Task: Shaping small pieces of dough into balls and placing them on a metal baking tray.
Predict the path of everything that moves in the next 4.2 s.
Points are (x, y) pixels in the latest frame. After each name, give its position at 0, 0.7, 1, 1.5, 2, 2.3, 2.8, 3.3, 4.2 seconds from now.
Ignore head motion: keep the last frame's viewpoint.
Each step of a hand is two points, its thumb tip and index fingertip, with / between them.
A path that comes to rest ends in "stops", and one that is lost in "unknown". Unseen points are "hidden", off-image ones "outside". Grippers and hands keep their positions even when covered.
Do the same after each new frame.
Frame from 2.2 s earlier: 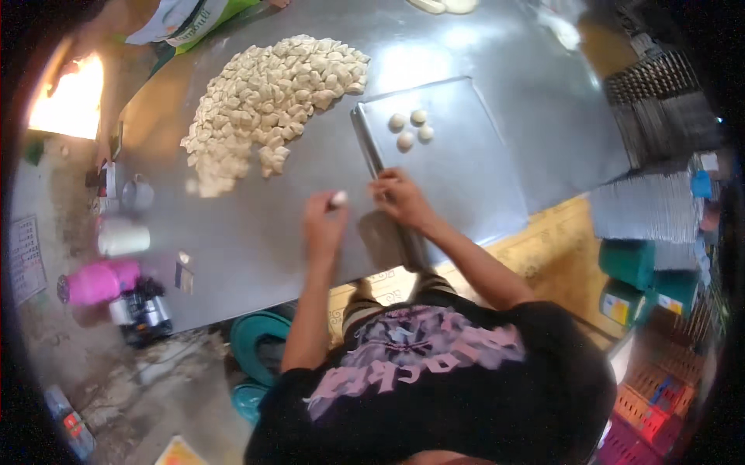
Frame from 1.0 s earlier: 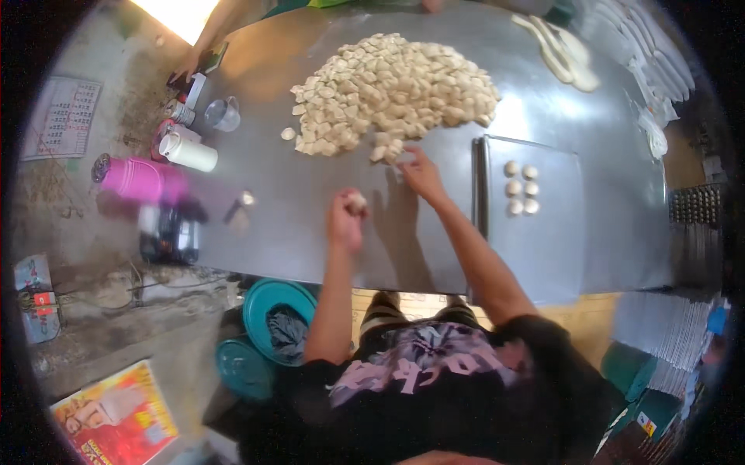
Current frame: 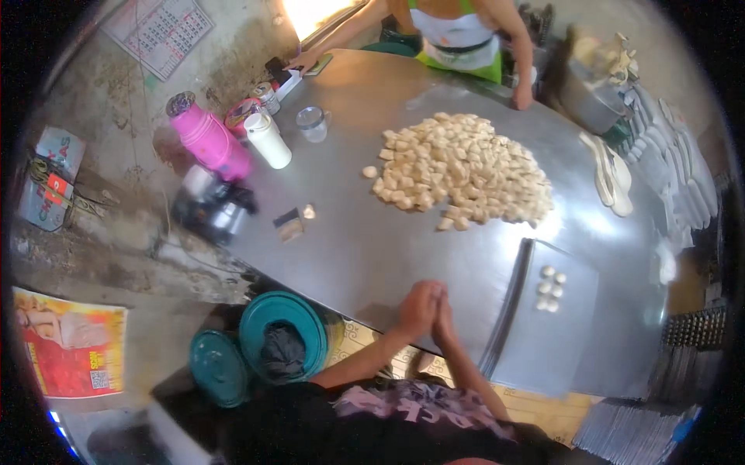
dough ball: (425, 300) (397, 272) (381, 301) (403, 291) (396, 276) (385, 285) (539, 314) (534, 324) (534, 324)
dough ball: (440, 302) (456, 282) (456, 307) (439, 300) (437, 281) (457, 297) (548, 320) stops
dough ball: hidden hidden hidden hidden hidden hidden hidden (411, 218) (314, 233)
left hand: (436, 290)/(434, 282) (408, 266)/(406, 262) (388, 283)/(389, 281) (416, 287)/(418, 282) (411, 279)/(411, 266) (391, 289)/(395, 276) (525, 319)/(530, 308) (426, 218)/(418, 210) (319, 225)/(318, 226)
right hand: (446, 288)/(430, 295) (443, 275)/(448, 273) (446, 299)/(449, 293) (431, 301)/(430, 289) (427, 281)/(430, 275) (447, 295)/(451, 292) (541, 322)/(547, 313) (552, 326)/(555, 321) (474, 260)/(470, 261)

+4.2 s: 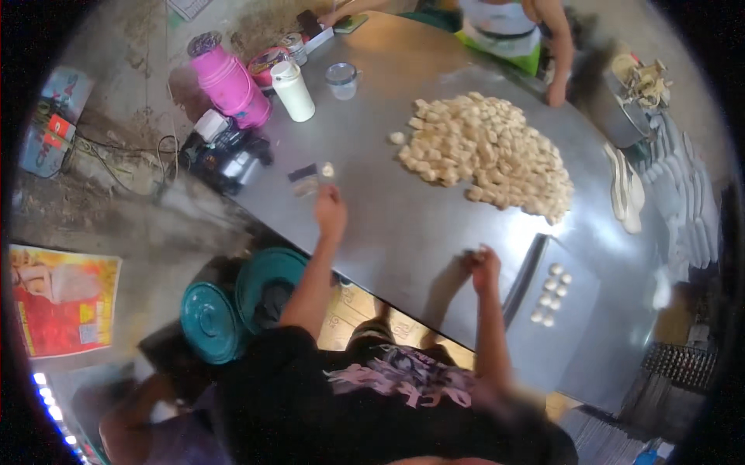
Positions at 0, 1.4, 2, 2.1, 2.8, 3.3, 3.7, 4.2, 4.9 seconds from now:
dough ball: (331, 195) (330, 177) (454, 299) (461, 306) (384, 295) (412, 283) (413, 248) (433, 289) (450, 330)
dough ball: (480, 252) (489, 326) (479, 314) (476, 310) (467, 296) (438, 296) (455, 283) (473, 299) (464, 341)
small dough scrap: (327, 170) (326, 173) (466, 310) (473, 321) hidden hidden hidden hidden hidden
left hand: (337, 189)/(336, 189) (342, 176)/(337, 164) (463, 300)/(461, 289) (474, 316)/(473, 304) (389, 289)/(389, 288) (426, 276)/(425, 273) (424, 246)/(422, 247) (435, 280)/(438, 285) (462, 312)/(453, 309)
right hand: (486, 246)/(482, 246) (479, 315)/(474, 319) (478, 304)/(472, 292) (472, 302)/(465, 291) (469, 291)/(460, 284) (431, 297)/(433, 282) (450, 284)/(449, 282) (481, 298)/(475, 298) (460, 331)/(459, 337)

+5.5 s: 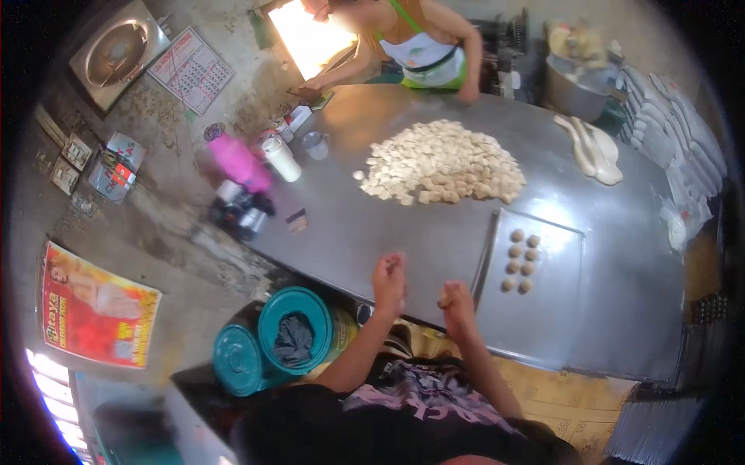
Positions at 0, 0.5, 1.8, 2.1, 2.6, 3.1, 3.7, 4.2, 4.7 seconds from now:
dough ball: (393, 271) (358, 268) (360, 286) (374, 258) (377, 254) (502, 288) (508, 295) stops
dough ball: (447, 299) (457, 276) (449, 295) (443, 271) (442, 269) (517, 291) (524, 297) stops
dough ball: hidden hidden hidden hidden hidden hidden (410, 200) (413, 280) (347, 266)
dough ball: hidden hidden hidden hidden hidden hidden hidden (447, 209) (467, 276)
left hand: (397, 256)/(401, 260) (364, 260)/(363, 257) (375, 281)/(373, 277) (387, 263)/(388, 257) (392, 255)/(390, 237) (495, 297)/(497, 286) (412, 196)/(404, 195) (415, 275)/(414, 269) (363, 252)/(359, 244)
right hand: (457, 277)/(451, 289) (451, 268)/(457, 271) (440, 295)/(441, 290) (434, 280)/(434, 272) (437, 269)/(442, 266) (517, 303)/(524, 292) (529, 307)/(535, 299) (438, 217)/(445, 205) (460, 268)/(468, 269)

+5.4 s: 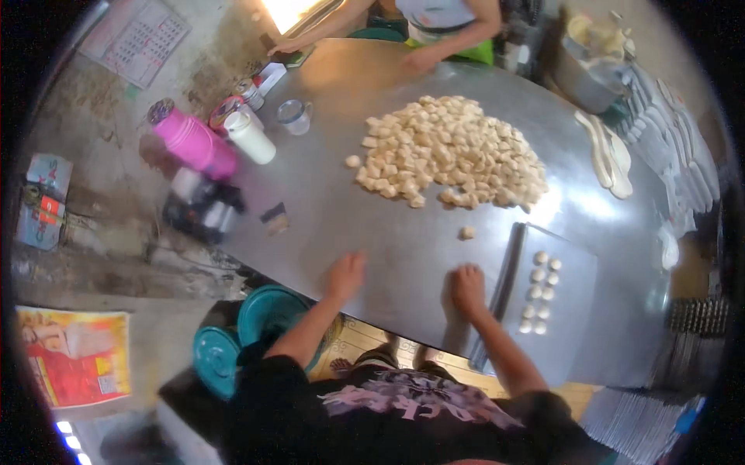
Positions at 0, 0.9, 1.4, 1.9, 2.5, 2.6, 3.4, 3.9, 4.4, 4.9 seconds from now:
dough ball: (348, 271) (359, 294) (389, 273) (526, 339) stops
dough ball: (467, 281) (457, 302) (450, 299) (534, 338) stops
dough ball: (467, 232) (467, 232) (467, 232) (467, 232) (459, 228) (472, 254) (374, 254) (384, 252) (366, 271) (384, 274)
dough ball: hidden hidden hidden hidden hidden hidden (459, 268) (449, 262) (458, 284) (445, 288)
left hand: (364, 263)/(364, 258) (374, 284)/(375, 279) (390, 277)/(390, 262) (508, 346)/(516, 337) (459, 224)/(454, 217) (467, 256)/(467, 247) (384, 248)/(384, 241) (396, 248)/(396, 247) (379, 268)/(378, 269) (390, 271)/(393, 257)
right hand: (454, 276)/(456, 271) (443, 304)/(443, 295) (443, 298)/(450, 291) (522, 343)/(531, 335) (537, 321)/(542, 316) (517, 301)/(520, 292) (454, 257)/(459, 253) (439, 264)/(440, 258) (445, 288)/(443, 276) (431, 288)/(437, 279)

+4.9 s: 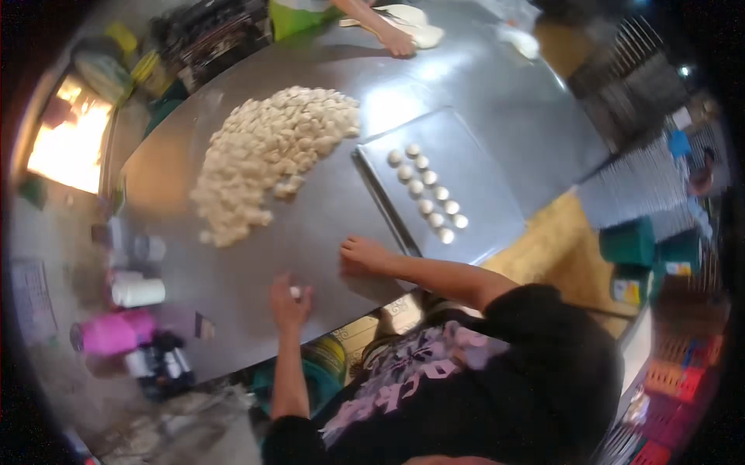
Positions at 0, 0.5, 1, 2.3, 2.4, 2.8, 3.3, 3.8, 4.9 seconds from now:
dough ball: (294, 292) (352, 233) (352, 200) hidden hidden hidden (430, 141) stops
dough ball: (354, 252) (507, 161) (503, 197) (445, 133) stops
left hand: (300, 284)/(290, 273) (355, 235)/(344, 229) (350, 202)/(339, 199) (382, 165)/(371, 158) (394, 179)/(383, 172) (395, 180)/(386, 173) (404, 197)/(392, 189) (415, 210)/(403, 205) (274, 195)/(270, 198)
right hand: (345, 263)/(342, 252) (507, 162)/(501, 160) (502, 193)/(498, 200) (394, 153)/(393, 146) (403, 166)/(402, 160) (407, 167)/(407, 159) (415, 187)/(417, 174) (429, 202)/(432, 194) (399, 177)/(396, 166)

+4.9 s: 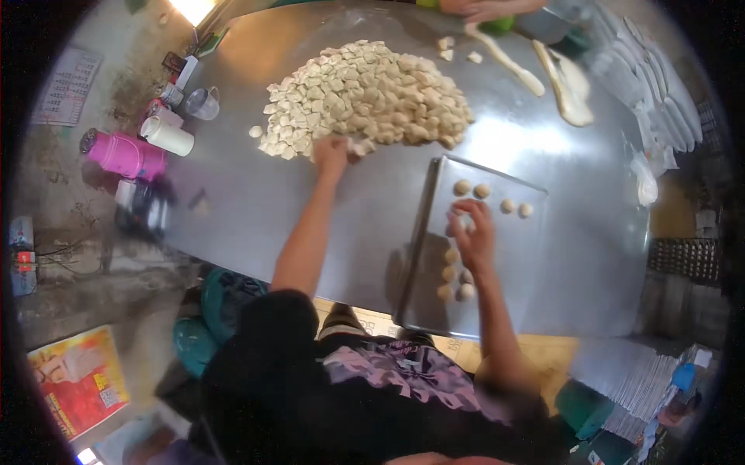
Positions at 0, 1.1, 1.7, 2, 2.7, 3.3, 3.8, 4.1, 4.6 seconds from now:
dough ball: (525, 210) (525, 210) (525, 210) (525, 210) (525, 210) (525, 210) (508, 201) (508, 199) (521, 202)
dough ball: (334, 144) (270, 245) (307, 237) (286, 268) (284, 230) (486, 217) (485, 220) (490, 218) (501, 216)
dough ball: hidden (392, 223) (345, 233) (373, 254) (354, 227) (508, 224) (500, 220) (500, 220) (515, 215)
left hand: (339, 141)/(334, 141) (276, 233)/(272, 228) (314, 233)/(313, 228) (291, 254)/(289, 246) (303, 227)/(298, 216) (484, 221)/(486, 214) (496, 199)/(492, 191) (490, 218)/(489, 208) (418, 174)/(414, 163)
right hand: (453, 216)/(459, 205) (378, 223)/(380, 214) (340, 235)/(340, 228) (351, 251)/(351, 243) (336, 233)/(339, 226) (505, 225)/(511, 217) (506, 198)/(511, 189) (505, 215)/(508, 204) (514, 213)/(518, 207)

